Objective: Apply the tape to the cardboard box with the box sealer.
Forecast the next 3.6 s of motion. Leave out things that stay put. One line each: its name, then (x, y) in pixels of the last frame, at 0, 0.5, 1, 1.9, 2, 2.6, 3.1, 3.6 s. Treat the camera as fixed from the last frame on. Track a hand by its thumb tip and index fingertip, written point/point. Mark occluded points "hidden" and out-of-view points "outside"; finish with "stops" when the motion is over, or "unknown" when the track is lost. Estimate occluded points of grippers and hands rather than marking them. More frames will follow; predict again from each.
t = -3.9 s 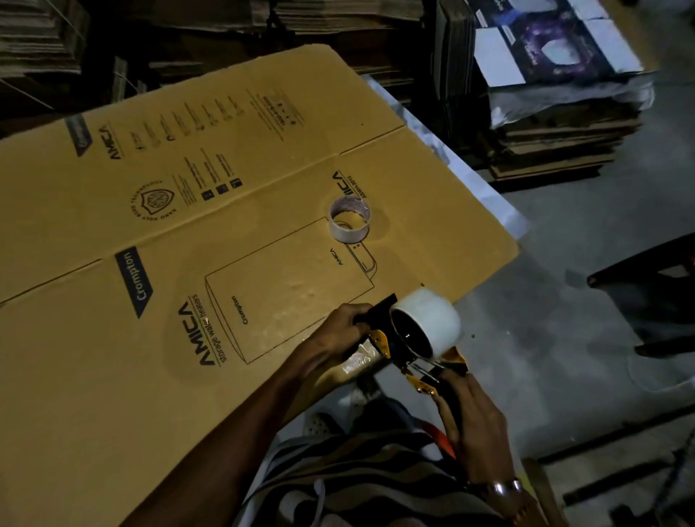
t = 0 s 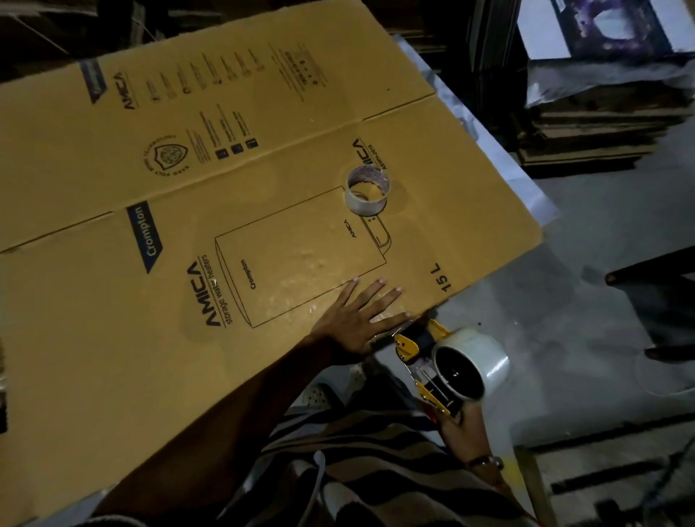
yellow and black tape dispenser: (447, 367) (459, 373) (472, 380) (375, 253) (362, 235) (304, 149) (278, 150) (277, 160)

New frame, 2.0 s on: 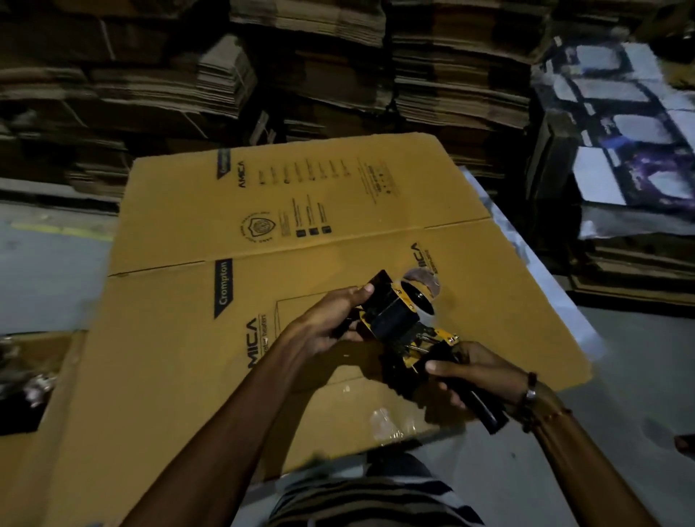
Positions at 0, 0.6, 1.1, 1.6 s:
yellow and black tape dispenser: (410, 331) (372, 247) (348, 241) (344, 248)
left hand: (372, 286)/(382, 297) (329, 242)/(336, 246) (320, 242)/(325, 249) (319, 250)/(320, 261)
right hand: (427, 368)/(430, 376) (411, 259)/(400, 241) (379, 244)/(373, 227) (377, 251)/(369, 232)

